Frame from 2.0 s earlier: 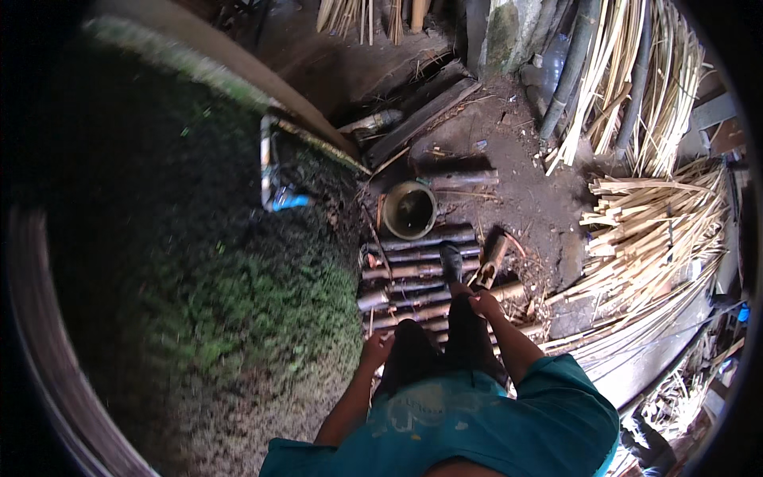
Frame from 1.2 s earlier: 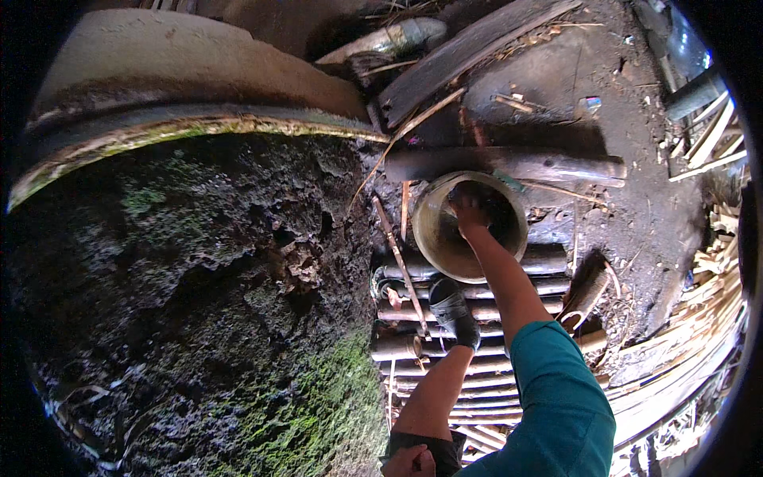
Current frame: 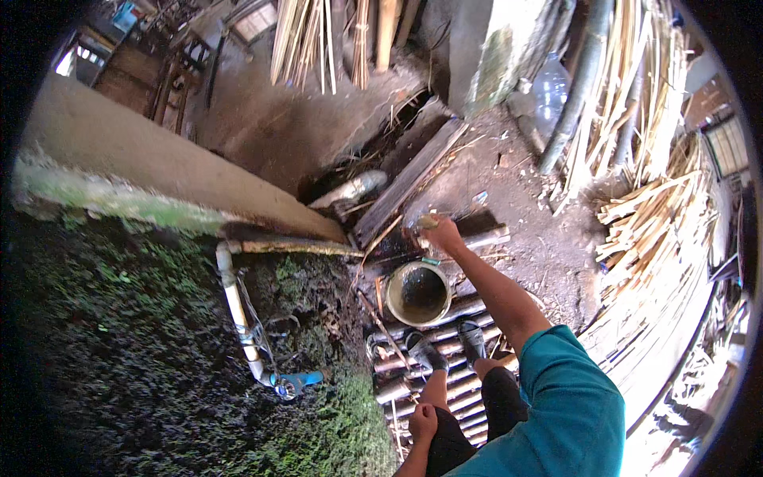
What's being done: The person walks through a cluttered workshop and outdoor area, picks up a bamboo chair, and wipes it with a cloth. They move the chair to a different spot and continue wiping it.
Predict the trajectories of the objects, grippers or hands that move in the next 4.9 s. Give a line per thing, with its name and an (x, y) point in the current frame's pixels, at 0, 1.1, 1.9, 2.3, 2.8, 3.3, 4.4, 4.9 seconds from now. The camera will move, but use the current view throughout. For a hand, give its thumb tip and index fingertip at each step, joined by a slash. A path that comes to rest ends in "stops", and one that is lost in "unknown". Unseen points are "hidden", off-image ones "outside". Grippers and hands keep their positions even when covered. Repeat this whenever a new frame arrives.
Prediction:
frayed pale rag with grey scrubber: (426, 225) (383, 241) outside outside outside outside outside outside
left hand: (431, 405)/(428, 406) (378, 228)/(391, 228) (408, 291)/(399, 289) (491, 275)/(479, 273) (598, 384)/(593, 377) (603, 404)/(599, 400) (617, 469)/(615, 468) (626, 457)/(623, 457)
right hand: (419, 233)/(422, 222) (391, 250)/(397, 247) (544, 425)/(537, 431) outside outside outside outside outside

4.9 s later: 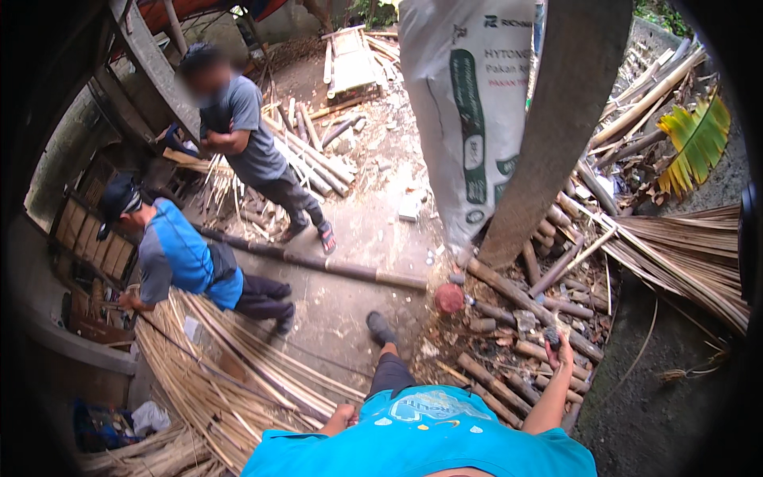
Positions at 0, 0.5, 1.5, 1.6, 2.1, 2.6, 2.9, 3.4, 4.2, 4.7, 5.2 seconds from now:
frayed pale rag with grey scrubber: (553, 334) (460, 277) hidden hidden (440, 65) (434, 43) (422, 35) (423, 25) (420, 26) (424, 19) (417, 12)
left hand: (355, 401)/(358, 407) (316, 228)/(317, 231) (356, 122)/(354, 126) (359, 119)/(356, 123) (366, 81)/(366, 84) (348, 83)/(349, 85) (348, 75)/(348, 79) (344, 72)/(344, 75) (355, 45)/(355, 47) (359, 51)/(359, 54) (348, 49)/(348, 52)
right hand: (565, 331)/(560, 330) (469, 269)/(467, 274) (440, 144)/(438, 148) (437, 138)/(436, 142) (442, 62)/(443, 65) (435, 41)/(435, 43) (423, 33)/(423, 35) (423, 22)/(424, 25) (422, 24)/(420, 26) (425, 17)/(428, 19) (418, 9)/(420, 11)

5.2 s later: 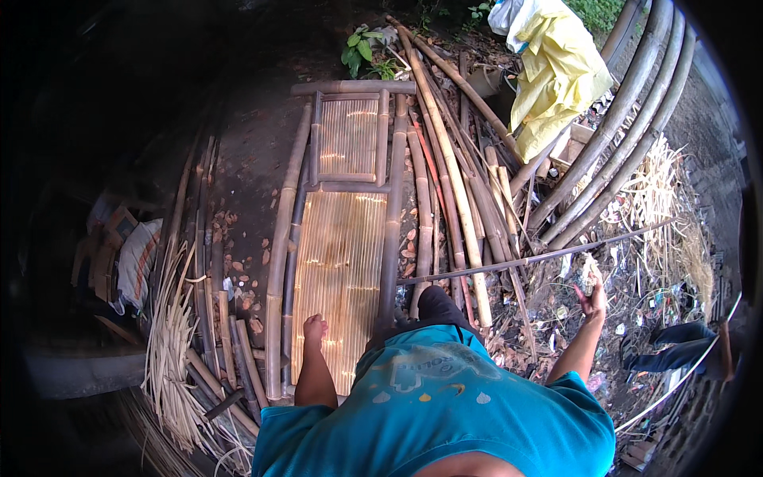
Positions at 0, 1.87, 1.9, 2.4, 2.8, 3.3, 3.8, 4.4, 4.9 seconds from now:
frayed pale rag with grey scrubber: (589, 274) (341, 81) (339, 81) (338, 82) (367, 90) (325, 85) (300, 82) (307, 86) (413, 79)
left hand: (321, 313)/(322, 315) (343, 131)/(340, 144) (343, 131)/(340, 143) (343, 130)/(341, 142) (340, 138)/(340, 150) (342, 137)/(344, 149) (346, 139)/(349, 151) (345, 139)/(344, 150) (345, 132)/(343, 144)
right hand: (598, 278)/(596, 270) (346, 86)/(350, 84) (346, 86)/(350, 85) (343, 87)/(348, 87) (368, 94)/(367, 86) (322, 88)/(326, 85) (300, 86)/(305, 88) (311, 88)/(316, 91) (411, 79)/(417, 80)

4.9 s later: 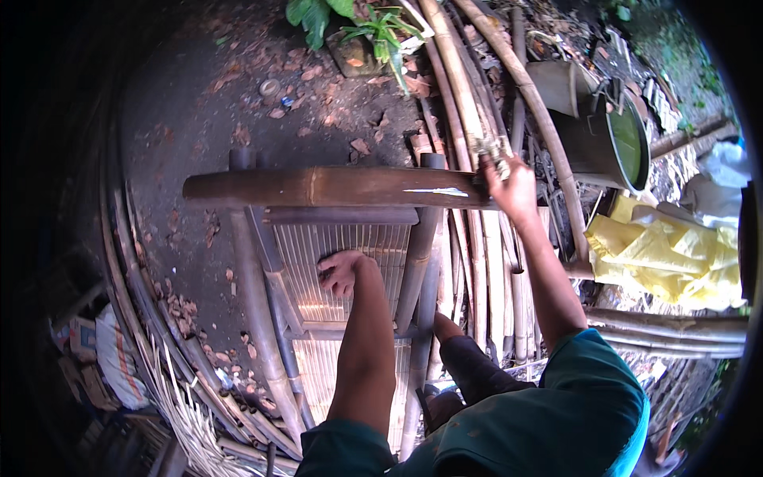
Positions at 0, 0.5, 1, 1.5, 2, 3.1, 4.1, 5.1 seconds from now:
frayed pale rag with grey scrubber: (494, 157) (526, 198) (443, 220) (395, 224) (287, 219) (348, 239) (362, 309) (393, 404)
left hand: (325, 249)/(326, 264) (322, 265)/(326, 278) (320, 343)/(329, 353) (317, 338)/(330, 347) (321, 340)/(335, 349) (322, 338)/(338, 348) (335, 351)/(354, 355) (468, 425)/(478, 414)
right hand: (492, 163)/(501, 156) (529, 201)/(531, 191) (440, 235)/(441, 217) (410, 224)/(400, 223) (295, 228)/(291, 209) (360, 261)/(349, 258) (375, 316)/(363, 314) (386, 417)/(384, 395)

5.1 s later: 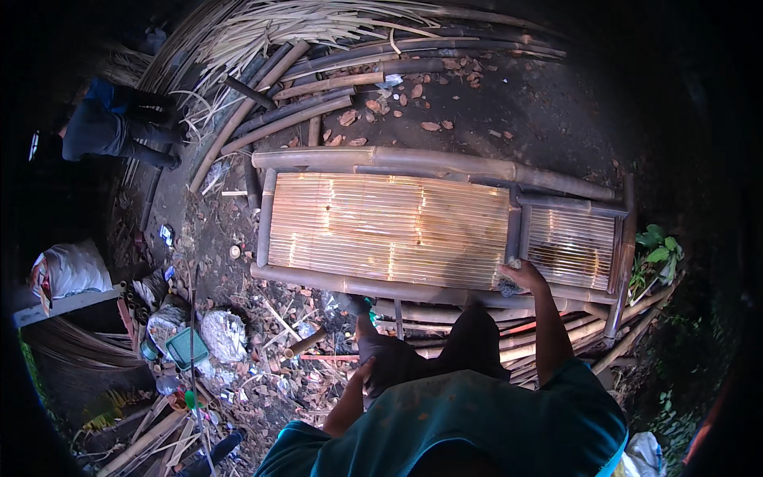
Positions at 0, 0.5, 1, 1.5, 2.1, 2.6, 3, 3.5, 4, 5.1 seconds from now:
frayed pale rag with grey scrubber: (510, 278) (442, 292) (275, 270) (297, 274) (233, 261) (210, 235) (177, 246) (160, 221) (125, 197) (118, 211)
left hand: (375, 356)/(375, 364) (284, 343)/(291, 342) (274, 410)/(280, 407) (284, 415)/(291, 413) (177, 344)/(182, 343) (190, 341)/(196, 341) (155, 323)/(158, 323) (153, 316)/(156, 316) (132, 277)/(136, 277) (115, 281)/(118, 281)
right hand: (501, 271)/(508, 269) (431, 280)/(439, 276) (268, 266)/(274, 263) (282, 275)/(297, 265) (221, 264)/(237, 258) (203, 240)/(213, 222) (171, 247)/(179, 235) (155, 226)/(162, 212) (122, 197)/(127, 189) (116, 203)/(116, 207)

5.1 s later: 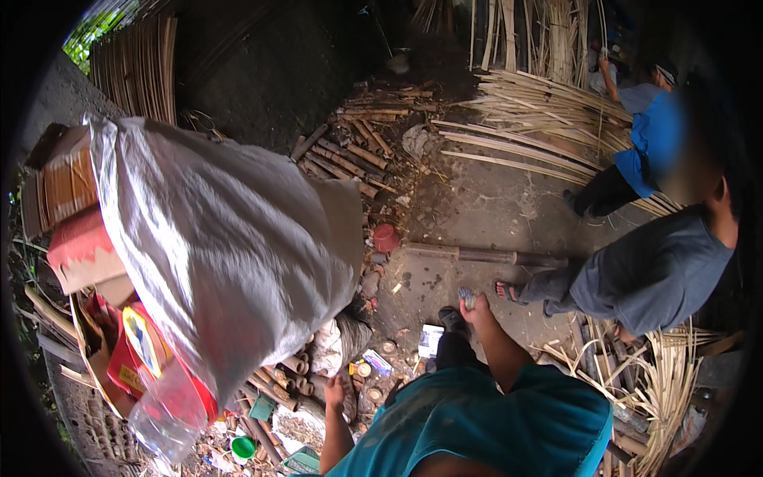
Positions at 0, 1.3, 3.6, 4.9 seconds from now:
left hand: (339, 376)/(343, 377) (394, 439)/(401, 440) unknown
right hand: (480, 284)/(470, 284) (417, 212)/(412, 218) outside outside

